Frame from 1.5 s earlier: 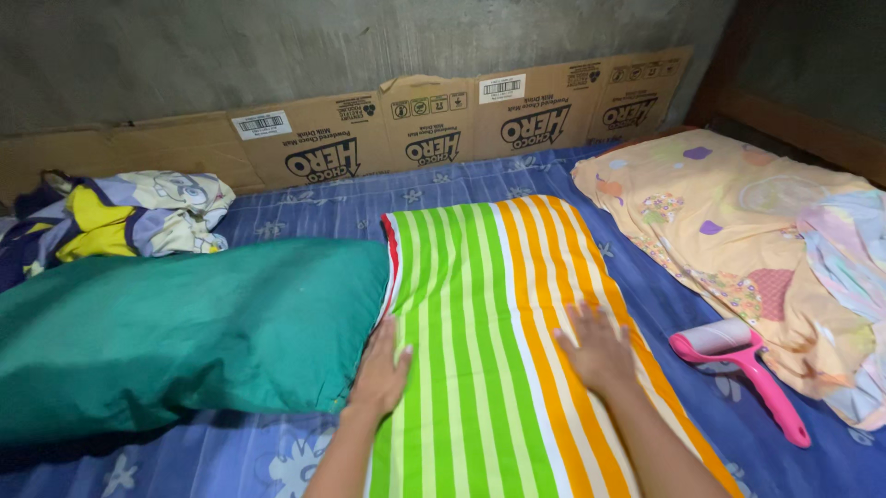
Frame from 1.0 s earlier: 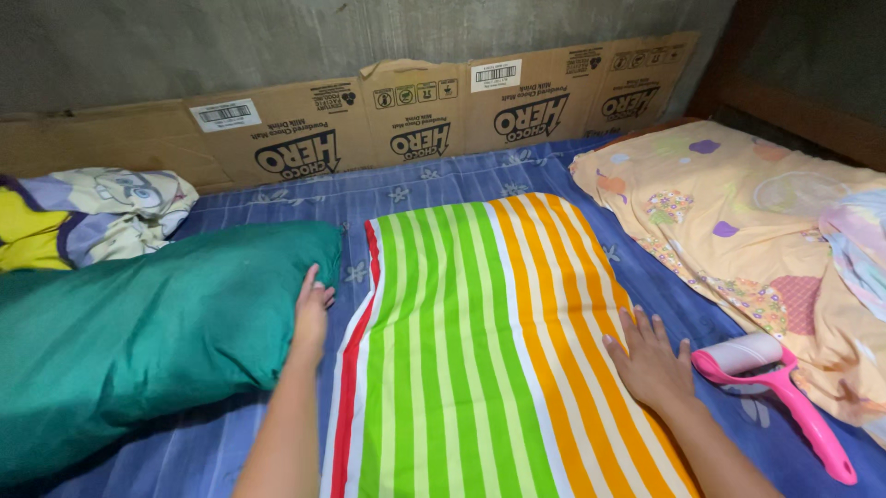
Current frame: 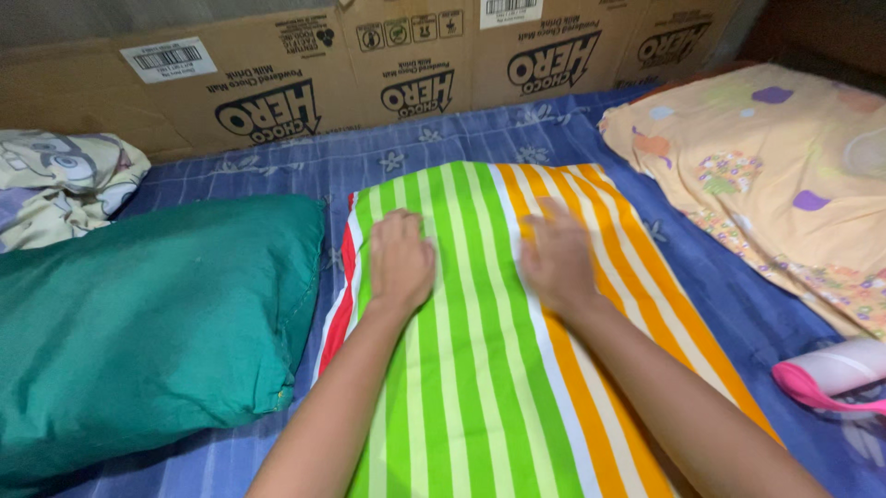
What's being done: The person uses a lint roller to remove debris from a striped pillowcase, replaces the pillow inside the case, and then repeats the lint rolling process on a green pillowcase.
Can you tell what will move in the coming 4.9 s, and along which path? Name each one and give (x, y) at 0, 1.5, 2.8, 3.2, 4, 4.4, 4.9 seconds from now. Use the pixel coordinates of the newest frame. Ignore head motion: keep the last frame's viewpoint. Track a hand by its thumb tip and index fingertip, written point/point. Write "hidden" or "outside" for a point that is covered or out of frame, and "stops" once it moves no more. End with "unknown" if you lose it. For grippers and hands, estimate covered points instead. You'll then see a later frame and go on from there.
green and orange striped pillowcase: (498, 339) (498, 370) (619, 365) (521, 400) (514, 397) (529, 405) (520, 422)
left hand: (427, 246)/(416, 221) (346, 349)/(323, 343) (131, 144)/(131, 144) (313, 296)/(298, 268) (318, 483)/(297, 491) (301, 438)/(299, 447) outside/(270, 482)
right hand: (521, 245)/(526, 217) (644, 318)/(653, 317) outside (667, 249)/(673, 246) (709, 412)/(727, 439) (787, 406)/(789, 419) (759, 481)/(782, 479)

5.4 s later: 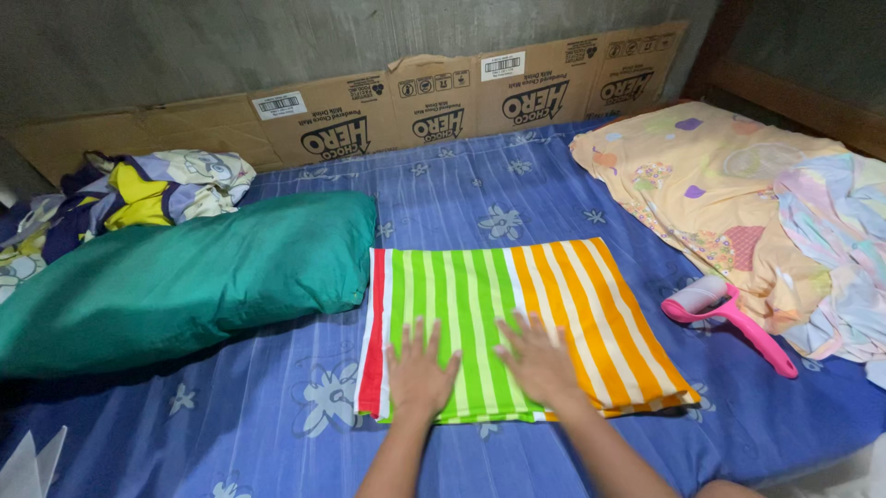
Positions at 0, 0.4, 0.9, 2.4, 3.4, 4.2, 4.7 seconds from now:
green and orange striped pillowcase: (505, 329) (500, 324) (515, 331) (514, 348) (578, 340) (547, 335) (487, 333)
left hand: (457, 351)/(434, 318) (377, 339)/(358, 309) (442, 282)/(426, 255) (367, 337)/(370, 354) (578, 229)/(576, 242) (436, 278)/(432, 279) (381, 381)/(367, 396)
right hand: (500, 350)/(503, 317) (614, 308)/(636, 284) (460, 283)/(470, 256) (448, 485)/(432, 428) (676, 385)/(676, 379) (651, 354)/(657, 345) (574, 301)/(600, 280)

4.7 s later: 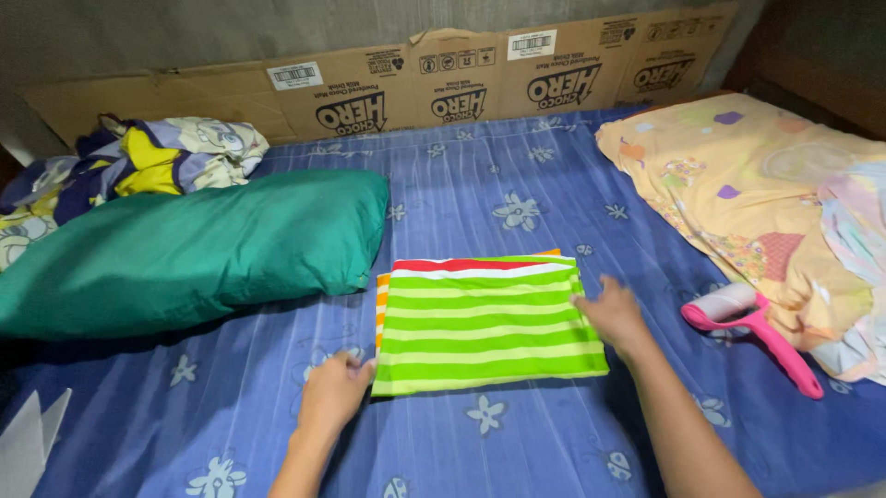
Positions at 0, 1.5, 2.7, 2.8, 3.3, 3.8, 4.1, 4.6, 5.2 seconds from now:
green and orange striped pillowcase: (485, 325) (463, 336) (477, 324) (481, 326) (470, 344) (471, 338) (472, 337) (509, 318) (514, 328)
left hand: (374, 367)/(360, 381) (360, 305)/(355, 317) (430, 323)/(411, 285) (429, 323)/(411, 289) (379, 334)/(351, 306) (382, 366)/(358, 330) (376, 316)/(350, 308) (431, 245)/(405, 236) (532, 264)/(528, 248)
right hand: (574, 298)/(603, 278) (523, 259)/(529, 243) (411, 327)/(403, 294) (406, 327)/(405, 294) (540, 287)/(557, 258) (521, 354)/(534, 317) (415, 442)/(396, 397) (465, 371)/(472, 353) (560, 366)/(571, 364)

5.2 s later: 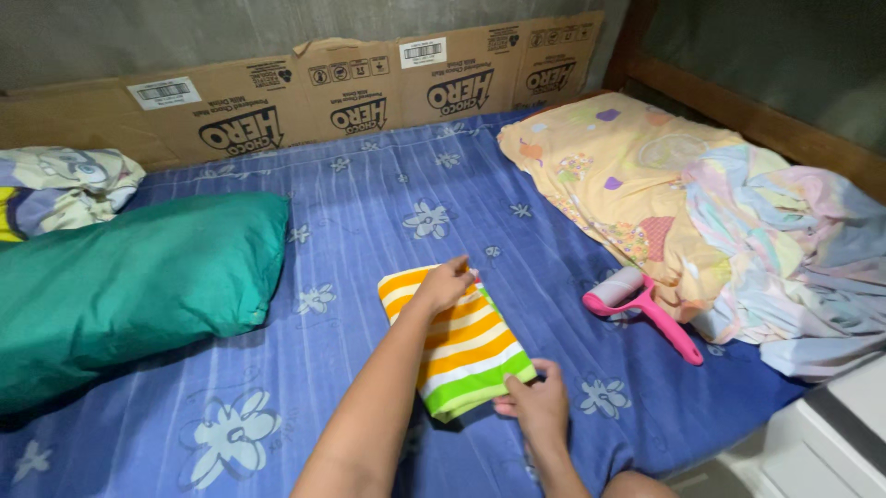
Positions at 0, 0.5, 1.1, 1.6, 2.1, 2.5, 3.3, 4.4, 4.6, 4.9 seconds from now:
green and orange striped pillowcase: (460, 339) (467, 337) (423, 344) (430, 348) (430, 352) (435, 352) (392, 330) (154, 453) (168, 424) (156, 412)
green pillow: (131, 290) (131, 290) (131, 290) (131, 290) (131, 290) (131, 290) (131, 290) (377, 286) (425, 285) (372, 298)
left hand: (471, 272)/(466, 257) (400, 302)/(402, 291) (350, 371)/(339, 370) (363, 344)/(347, 348) (358, 335)/(349, 340) (418, 347)/(404, 309) (329, 364)/(312, 359) outside (61, 487)/(64, 496) (45, 465)/outside
right hand: (508, 371)/(518, 367) (463, 415)/(471, 398) (487, 360)/(479, 352) (496, 329)/(508, 327) (494, 328)/(506, 319) (392, 337)/(389, 313) (439, 339)/(453, 322) unknown

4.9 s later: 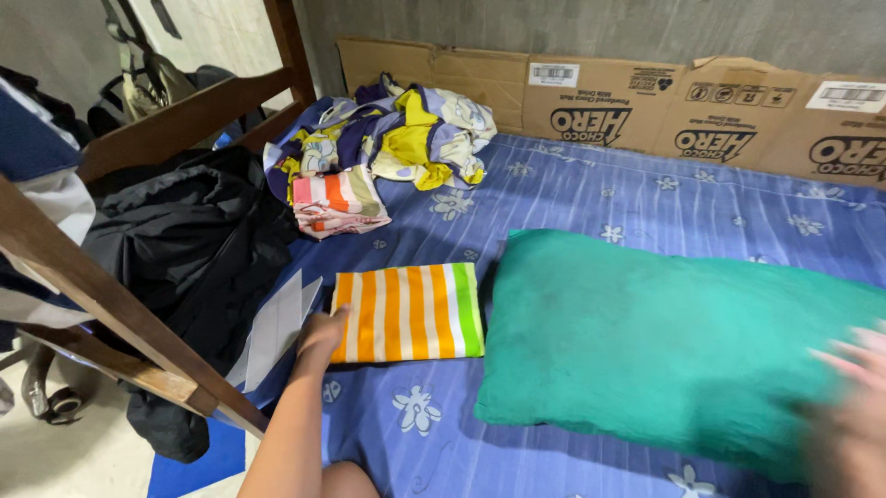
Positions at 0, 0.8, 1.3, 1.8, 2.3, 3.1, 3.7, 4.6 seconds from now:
green and orange striped pillowcase: (407, 313) (391, 332) (455, 322) (510, 308) (471, 195) (510, 272) stops
green pillow: (692, 346) (692, 346) (692, 346) (692, 346) (692, 346) (692, 346) (692, 346) (770, 402)
folded pink, orange and olive striped cloth: (339, 202) (303, 208) (376, 238) (376, 291) (348, 271) (405, 201) (431, 272) (442, 284)
left hand: (350, 307)/(333, 324) (344, 238)/(341, 209) (366, 282)/(382, 268) (337, 291)/(337, 306) (315, 265)/(303, 253) (361, 205)/(349, 191) (384, 279)/(377, 275) (589, 366)/(558, 366)
right hand: (831, 296)/(791, 277) (439, 324)/(432, 317) (508, 324)/(500, 317) (559, 291)/(546, 279) (493, 183)/(487, 167) (493, 209)/(479, 202) (480, 285)/(497, 264) outside

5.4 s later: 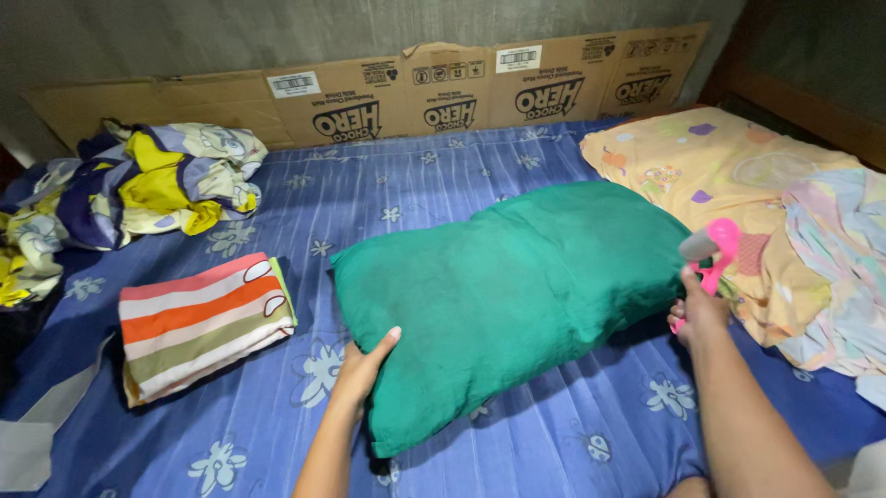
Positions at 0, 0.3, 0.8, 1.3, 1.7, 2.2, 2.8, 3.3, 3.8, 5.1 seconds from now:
green pillow: (505, 297) (522, 307) (503, 336) (505, 342) (521, 336) (525, 341) (527, 328) (513, 333) (516, 342) (516, 342)
pink lint roller: (707, 263) (780, 268) (530, 216) (604, 237) (742, 302) (495, 326) (296, 430) (357, 385) (427, 339) (433, 350)
left hand: (397, 334)/(385, 332) (341, 330)/(333, 314) (440, 267)/(417, 235) (365, 277)/(337, 262) (330, 339)/(321, 332) (331, 357)/(325, 348) (311, 396)/(327, 399) (301, 384)/(319, 401) (381, 353)/(379, 326) (388, 347)/(383, 337)
right hand: (685, 274)/(688, 288) (737, 298)/(741, 310) (525, 272)/(507, 244) (579, 265)/(562, 242) (706, 317)/(690, 298) (527, 334)/(523, 330) (321, 403)/(360, 406) (393, 362)/(421, 380) (452, 363)/(460, 380) (433, 379)/(434, 393)

